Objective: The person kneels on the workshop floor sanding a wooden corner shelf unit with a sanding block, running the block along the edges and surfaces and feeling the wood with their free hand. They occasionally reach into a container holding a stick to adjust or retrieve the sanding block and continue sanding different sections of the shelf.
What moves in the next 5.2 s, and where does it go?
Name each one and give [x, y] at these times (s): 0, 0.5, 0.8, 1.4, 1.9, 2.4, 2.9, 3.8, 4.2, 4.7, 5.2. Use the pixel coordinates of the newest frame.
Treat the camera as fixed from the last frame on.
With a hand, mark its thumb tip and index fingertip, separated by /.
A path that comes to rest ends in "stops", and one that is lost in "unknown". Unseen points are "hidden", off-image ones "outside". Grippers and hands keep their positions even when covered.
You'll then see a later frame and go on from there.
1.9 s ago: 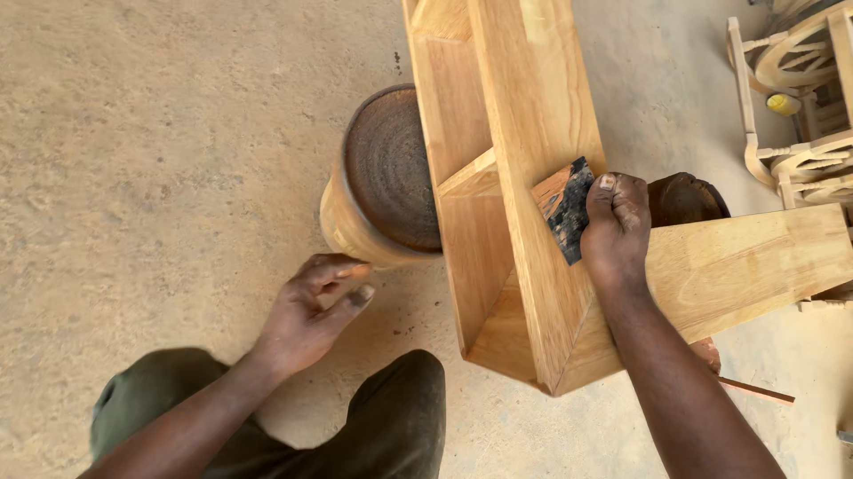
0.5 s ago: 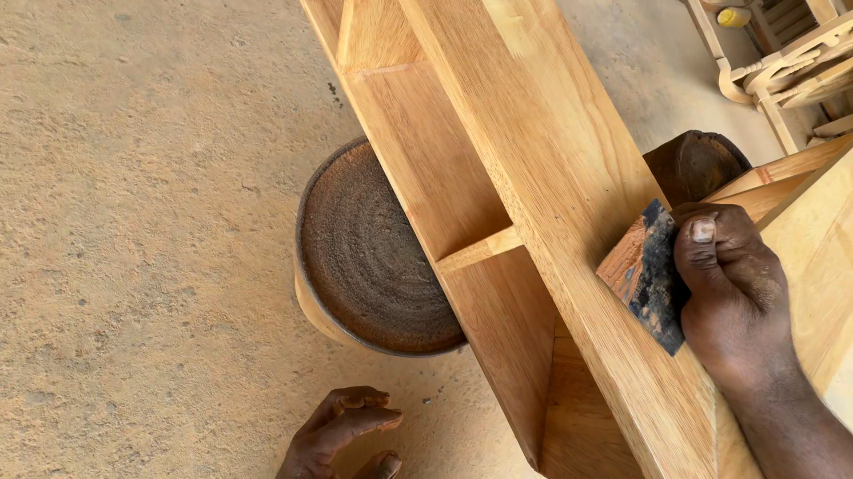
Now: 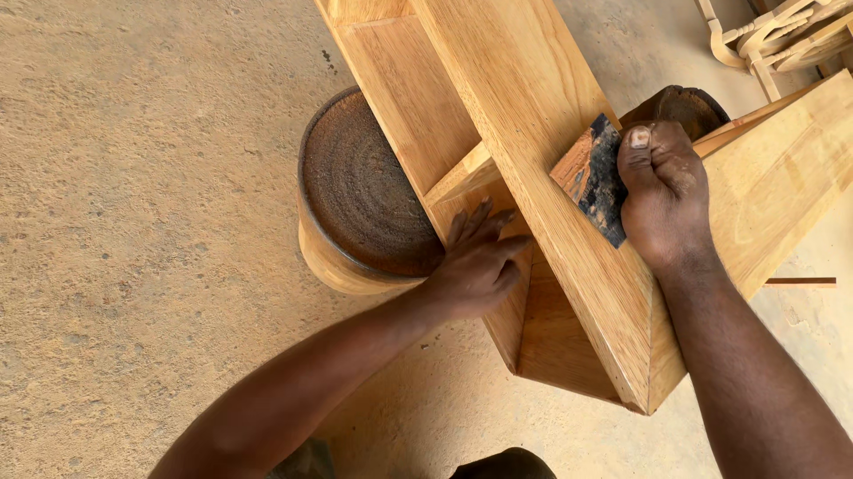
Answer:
left hand: [510, 268]/[532, 244] [557, 256]/[547, 202] [544, 235]/[545, 195] [527, 249]/[526, 203] [520, 289]/[534, 263] [515, 312]/[527, 289] [538, 263]/[542, 240] [507, 390]/[523, 347] [496, 416]/[518, 374] [514, 310]/[526, 276] [526, 301]/[535, 257]

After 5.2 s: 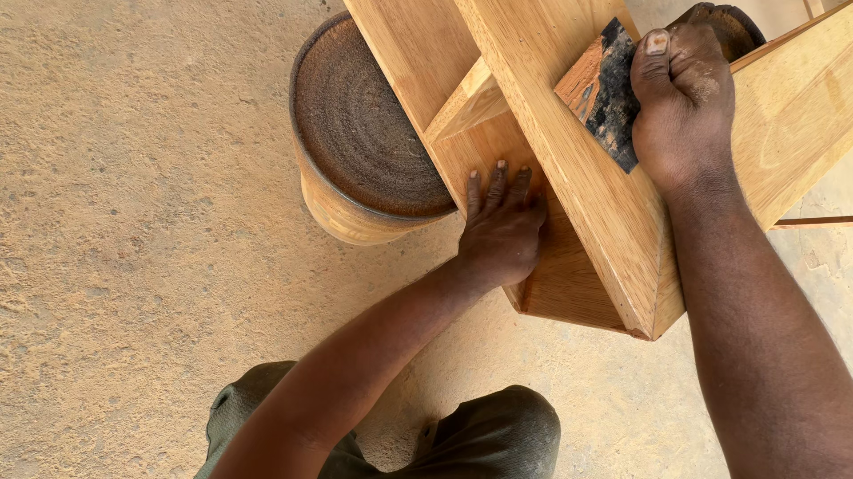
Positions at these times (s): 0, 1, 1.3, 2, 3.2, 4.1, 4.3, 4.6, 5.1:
dark putty scraper with orange filler: [602, 93] [603, 93] [603, 95] [603, 92] [614, 90] [646, 75] [648, 76] [637, 82] [622, 88]
left hand: [531, 236]/[540, 192] [532, 232]/[542, 204] [514, 246]/[537, 226] [515, 278]/[538, 248] [529, 289]/[539, 260] [561, 238]/[584, 203] [568, 271]/[598, 234] [574, 330]/[608, 288] [583, 349]/[629, 324]
right hand: [658, 44]/[641, 74] [656, 42]/[642, 76] [656, 42]/[640, 84] [653, 39]/[638, 72] [667, 35]/[653, 75] [693, 19]/[673, 72] [699, 24]/[682, 77] [689, 27]/[670, 78] [676, 29]/[657, 74]

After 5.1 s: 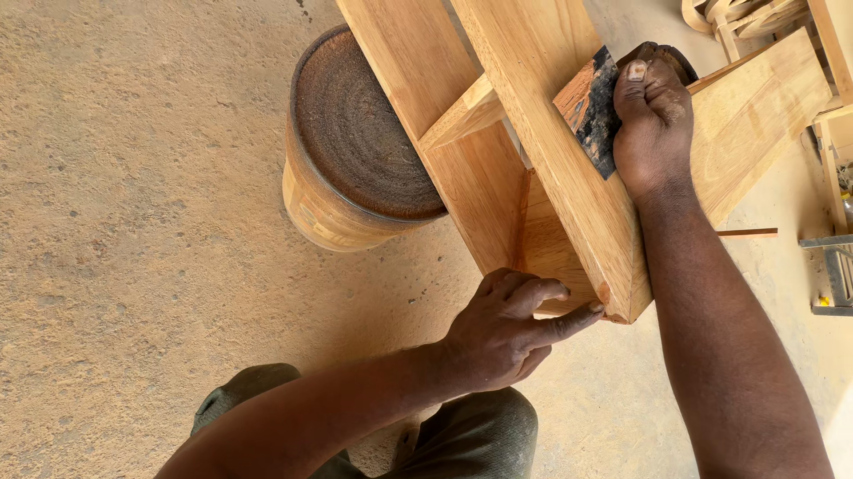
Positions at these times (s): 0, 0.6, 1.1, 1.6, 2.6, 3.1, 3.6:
dark putty scraper with orange filler: [590, 110] [593, 109] [594, 106] [621, 185] [549, 403] [549, 426] [569, 406]
left hand: [561, 339]/[603, 312] [571, 334]/[613, 316] [554, 351]/[598, 329] [480, 294]/[480, 245] [486, 400]/[493, 350] [525, 364]/[540, 341] [591, 302]/[600, 288]
right hand: [633, 65]/[619, 101] [633, 63]/[619, 99] [634, 66]/[615, 98] [674, 153]/[657, 195] [565, 410]/[555, 399] [566, 435]/[560, 434] [584, 412]/[578, 416]

